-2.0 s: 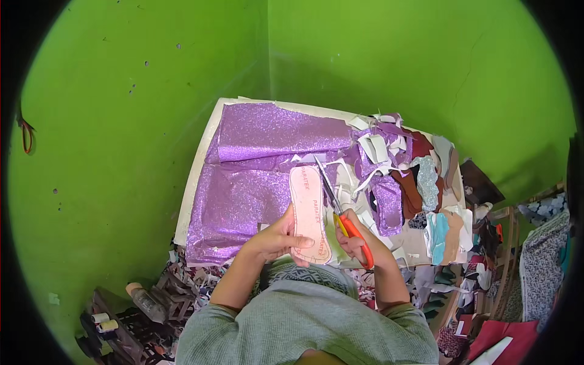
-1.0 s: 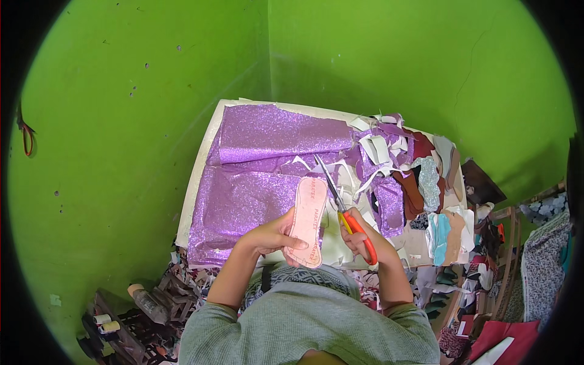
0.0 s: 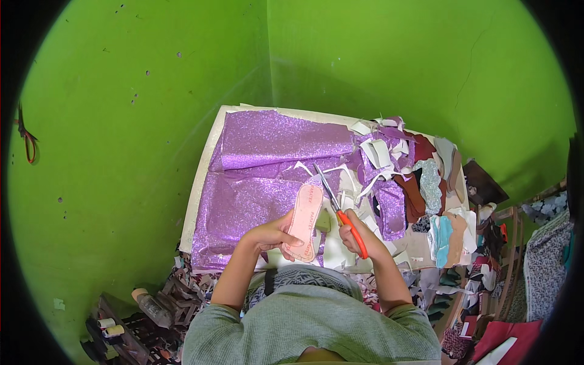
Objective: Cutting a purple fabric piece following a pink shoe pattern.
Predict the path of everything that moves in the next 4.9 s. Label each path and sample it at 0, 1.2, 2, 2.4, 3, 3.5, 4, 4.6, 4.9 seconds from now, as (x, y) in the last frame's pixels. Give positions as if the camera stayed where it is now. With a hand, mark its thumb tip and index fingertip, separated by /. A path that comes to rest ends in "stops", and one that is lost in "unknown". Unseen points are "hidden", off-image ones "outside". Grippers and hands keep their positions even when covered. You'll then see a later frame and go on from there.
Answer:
pink shoe pattern: (304, 222) (312, 211) (301, 221) (296, 225) (283, 220) (275, 215) (276, 218) (263, 216) (269, 215)
red and yellow scissors: (339, 212) (325, 226) (325, 226) (325, 226) (325, 226) (325, 226) (325, 226) (324, 221) (327, 222)
purple glitter cut-out piece: (315, 181) hidden hidden (299, 187) (298, 186) (295, 177) (299, 183) (284, 183) (284, 179)
left hand: (302, 245)/(306, 206) (317, 234)/(306, 192) (294, 196)/(300, 191) (295, 197)/(297, 194) (290, 195)/(290, 190) (288, 189)/(291, 183) (290, 193)/(292, 187) (274, 192)/(278, 185) (281, 190)/(284, 183)
right hand: (339, 230)/(343, 226) (337, 191)/(330, 187) (305, 204)/(308, 200) (304, 196)/(305, 191) (303, 190)/(301, 188) (304, 187)/(302, 181) (306, 194)/(306, 189) (318, 230)/(323, 222) (332, 238)/(341, 224)

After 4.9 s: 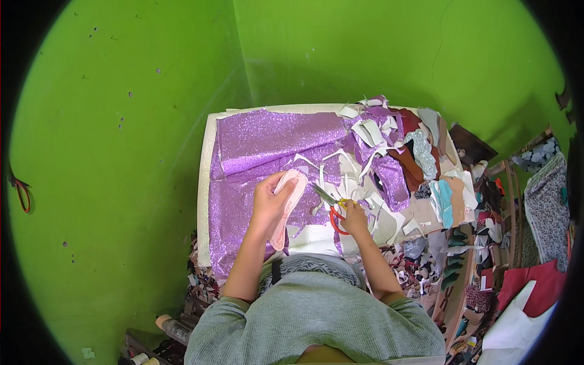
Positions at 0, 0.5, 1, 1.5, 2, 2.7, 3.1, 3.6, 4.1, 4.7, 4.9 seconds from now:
pink shoe pattern: (288, 208) (285, 202) (283, 196) (291, 204) (291, 209) (290, 209) (292, 209) (293, 209) (291, 213) (287, 215) (287, 215)
purple glitter cut-out piece: (296, 171) (296, 164) (298, 157) hidden hidden hidden hidden hidden hidden hidden hidden
left hand: (295, 181)/(295, 175) (289, 176)/(289, 170) (289, 170)/(290, 162) (298, 180)/(299, 169) (299, 184)/(300, 174) (296, 184)/(298, 173) (299, 184)/(299, 174) (299, 183)/(299, 173) (299, 188)/(301, 178) (302, 192)/(305, 185) (302, 192)/(305, 184)
right hand: (343, 220)/(349, 206) (342, 218)/(343, 210) (341, 219)/(334, 214) (340, 228)/(330, 219) (343, 232)/(332, 230) (346, 231)/(337, 228) (346, 234)/(331, 231) (340, 234)/(335, 232) (344, 233)/(343, 235) (351, 233)/(347, 234) (351, 233)/(348, 233)

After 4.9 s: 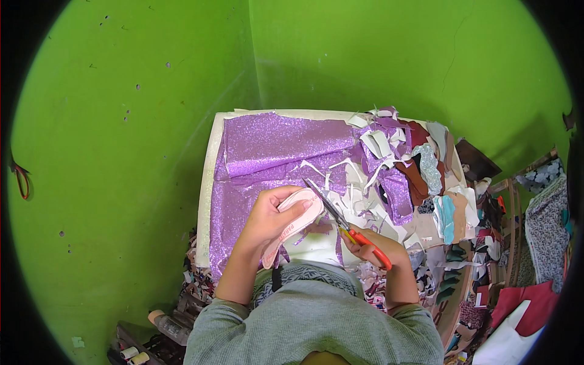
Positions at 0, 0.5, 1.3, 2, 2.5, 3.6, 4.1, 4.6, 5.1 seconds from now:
pink shoe pattern: (292, 225) (292, 226) (290, 227) (287, 210) (280, 198) (288, 211) stops
red and yellow scissors: (345, 227) (347, 228) (344, 228) (337, 208) (319, 216) (326, 222) stops
purple glitter cut-out piece: hidden hidden hidden hidden hidden (318, 196) (326, 209) (362, 215) (395, 212)
left hand: (309, 204)/(313, 195) (309, 204)/(312, 197) (310, 206)/(312, 200) (300, 187)/(303, 181) (262, 173)/(265, 171) (287, 194)/(284, 187) (318, 181)/(320, 185) (342, 179)/(336, 173) (390, 198)/(387, 198)
right hand: (355, 247)/(352, 246) (355, 249)/(350, 246) (353, 248)/(350, 249) (333, 226)/(338, 225) (319, 223)/(328, 212) (337, 186)/(335, 183) (324, 218)/(322, 212) (364, 224)/(369, 207) (393, 223)/(398, 206)

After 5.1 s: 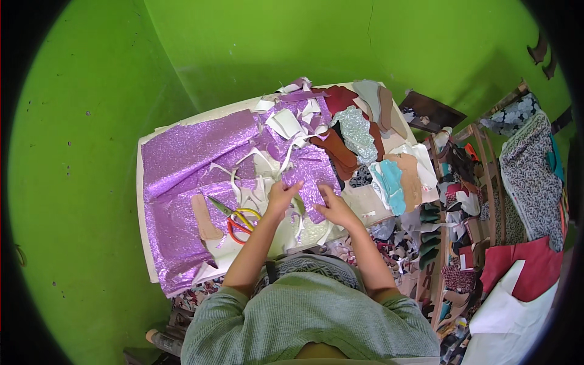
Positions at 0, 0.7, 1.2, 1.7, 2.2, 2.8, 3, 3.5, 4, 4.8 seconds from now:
pink shoe pattern: (203, 218) (203, 218) (203, 218) (203, 218) (205, 215) (204, 215) (188, 215) (190, 219) (197, 214) (198, 221)
red and yellow scissors: (236, 218) (236, 218) (236, 218) (236, 218) (233, 218) (259, 211) (268, 207) stops
purple glitter cut-out piece: (311, 196) (318, 178) stops
left hand: (301, 182)/(301, 181) (310, 164)/(301, 153) (307, 166)/(303, 158) (235, 213)/(228, 207) (213, 231)/(199, 225) (197, 223)/(193, 222) (178, 223)/(176, 220) (173, 221)/(168, 215) (184, 212)/(178, 207) (191, 211)/(188, 203)
right hand: (314, 207)/(319, 187) (323, 192)/(321, 173) (328, 192)/(323, 173) (311, 195)/(306, 178) (248, 232)/(244, 210) (275, 225)/(275, 202) (285, 217)/(288, 198) (247, 208)/(251, 195) (248, 194)/(252, 192) (240, 213)/(252, 198)

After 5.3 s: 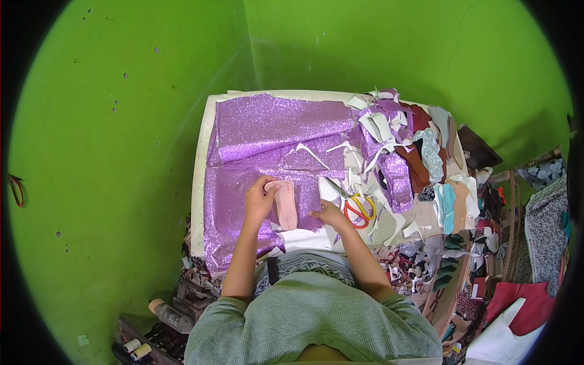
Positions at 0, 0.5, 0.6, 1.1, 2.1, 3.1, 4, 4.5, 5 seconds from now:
pink shoe pattern: (286, 203) (298, 201) (303, 199) (307, 200) (309, 194) stops
left hand: (277, 186)/(275, 182) (292, 181)/(289, 176) (293, 179)/(290, 175) (303, 180)/(300, 173) (300, 208)/(293, 204) (306, 209)/(307, 203) (300, 211)/(304, 209) (311, 215)/(307, 218) (309, 217)/(309, 217)
right hand: (308, 214)/(310, 205) (312, 200)/(310, 199) (311, 203)/(309, 201) (314, 213)/(307, 205) (314, 208)/(318, 196) (315, 195)/(317, 193) (309, 175)/(311, 177) (309, 174)/(310, 173) (309, 174)/(310, 162)

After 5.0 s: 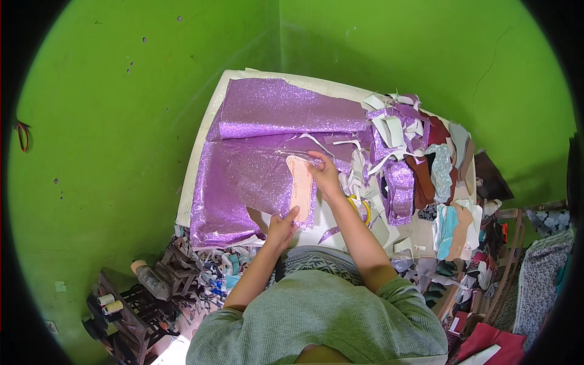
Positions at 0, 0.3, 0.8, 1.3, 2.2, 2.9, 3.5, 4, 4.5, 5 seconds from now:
red and yellow scissors: (360, 208) (360, 208) (360, 208) (360, 208) (360, 208) (360, 208) (360, 208) (347, 203) (343, 201) (353, 209)
left hand: (297, 209)/(297, 209) (294, 208)/(296, 204) (295, 204)/(299, 201) (298, 200)/(299, 207) (298, 202)/(299, 205) (300, 200)/(296, 209) (297, 202)/(296, 213) (294, 203)/(296, 203) (292, 199)/(295, 201) (290, 197)/(293, 196)
right hand: (307, 165)/(310, 153) (305, 164)/(308, 149) (306, 165)/(311, 149) (309, 163)/(312, 152) (312, 173)/(318, 156) (312, 175)/(313, 156) (310, 177)/(312, 166) (345, 214)/(356, 218) (344, 219)/(357, 204) (356, 229)/(352, 225)

